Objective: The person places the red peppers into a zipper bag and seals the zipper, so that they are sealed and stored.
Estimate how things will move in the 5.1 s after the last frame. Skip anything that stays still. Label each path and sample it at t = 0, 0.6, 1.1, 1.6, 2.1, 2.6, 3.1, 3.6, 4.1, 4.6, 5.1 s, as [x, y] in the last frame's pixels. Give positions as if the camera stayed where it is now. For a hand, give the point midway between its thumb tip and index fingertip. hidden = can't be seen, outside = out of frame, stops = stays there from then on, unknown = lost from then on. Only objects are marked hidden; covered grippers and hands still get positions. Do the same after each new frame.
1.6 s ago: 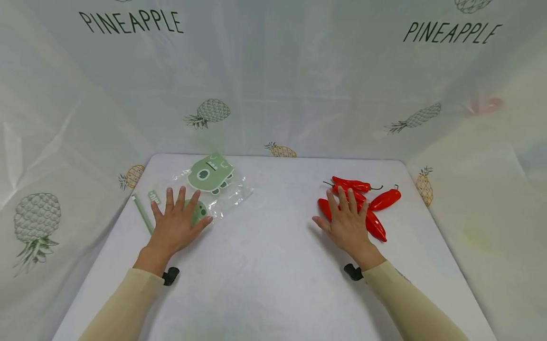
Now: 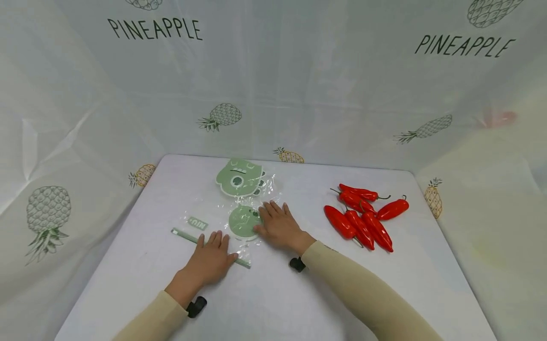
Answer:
clear zipper bag with green dinosaur print: [231, 208] [249, 217] [247, 223] [245, 224] [237, 221] [236, 218] [236, 216] stops
left hand: [229, 250] [265, 269] [239, 213] [234, 227] [231, 244] [231, 239] [257, 228] [281, 220] [287, 220] [286, 220] [283, 218]
right hand: [257, 219] [267, 215] [279, 258] [292, 238] [282, 212] [284, 206] [299, 221] [329, 224] [341, 222] stops

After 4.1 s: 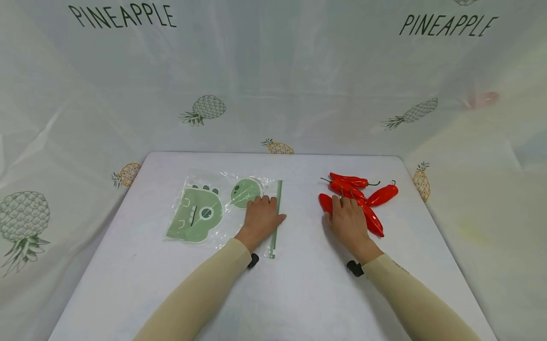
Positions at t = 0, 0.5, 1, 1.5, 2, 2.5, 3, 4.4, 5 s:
clear zipper bag with green dinosaur print: [227, 210] [227, 210] [227, 210] [228, 205] [237, 200] [238, 199] [240, 199] stops
red pepper: [332, 208] [332, 208] [332, 208] [332, 208] [332, 208] [333, 210] [331, 211] [312, 197] [287, 207]
left hand: [279, 213] [277, 213] [275, 212] [271, 204] [275, 197] [274, 196] [274, 193] [276, 198] [279, 199]
right hand: [333, 212] [333, 212] [334, 213] [334, 213] [334, 212] [336, 216] [336, 219] [312, 190] [284, 197]

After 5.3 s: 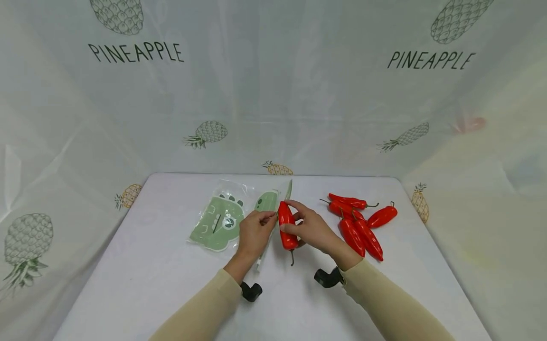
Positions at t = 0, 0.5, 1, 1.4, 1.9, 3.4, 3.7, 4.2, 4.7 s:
red pepper: [287, 226] [291, 229] [296, 230] [292, 224] [294, 222] [279, 226] [279, 224] [266, 231] [266, 231]
left hand: [277, 217] [277, 221] [277, 222] [283, 229] [283, 229] [275, 218] [274, 218] [271, 219] [268, 217]
right hand: [284, 218] [288, 221] [292, 222] [293, 214] [296, 214] [277, 224] [278, 224] [278, 223] [280, 218]

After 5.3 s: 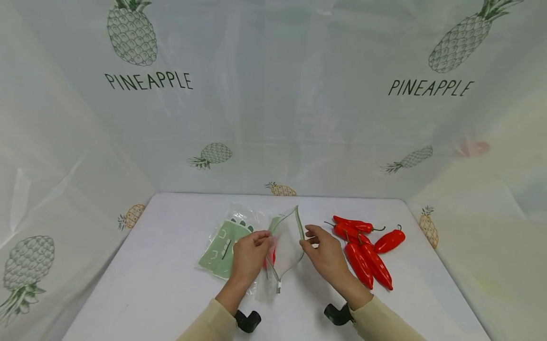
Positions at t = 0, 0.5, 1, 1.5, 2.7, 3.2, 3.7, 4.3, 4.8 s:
red pepper: [359, 265] [359, 265] [359, 265] [358, 265] [357, 266] [355, 264] [352, 261] [348, 256] [344, 252]
right hand: [304, 238] [323, 239] [344, 240] [360, 248] [358, 256] [355, 254] [354, 250] [352, 247] [349, 242]

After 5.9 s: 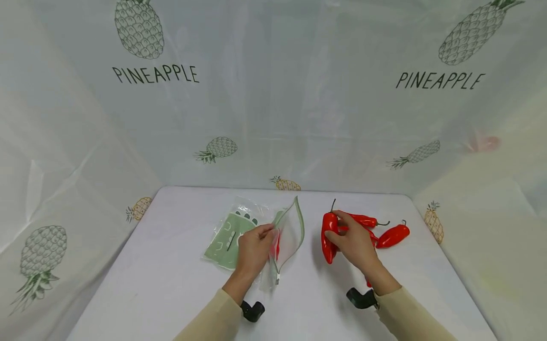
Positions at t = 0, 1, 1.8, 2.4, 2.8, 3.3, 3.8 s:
red pepper: [330, 237] [298, 236] [290, 237] [289, 239] [284, 241] stops
right hand: [333, 226] [301, 223] [293, 225] [289, 229] [285, 231] stops

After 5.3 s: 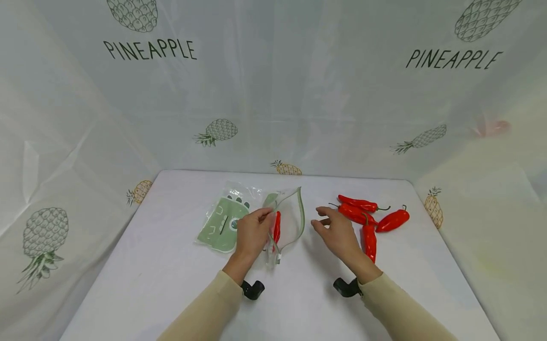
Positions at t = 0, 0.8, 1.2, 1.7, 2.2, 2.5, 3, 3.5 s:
red pepper: [369, 245] [369, 245] [369, 245] [369, 245] [368, 244] [369, 243] [367, 240] [358, 233]
right hand: [316, 219] [371, 221] [376, 229] [371, 234] [372, 235] [375, 233] [372, 230] [365, 222]

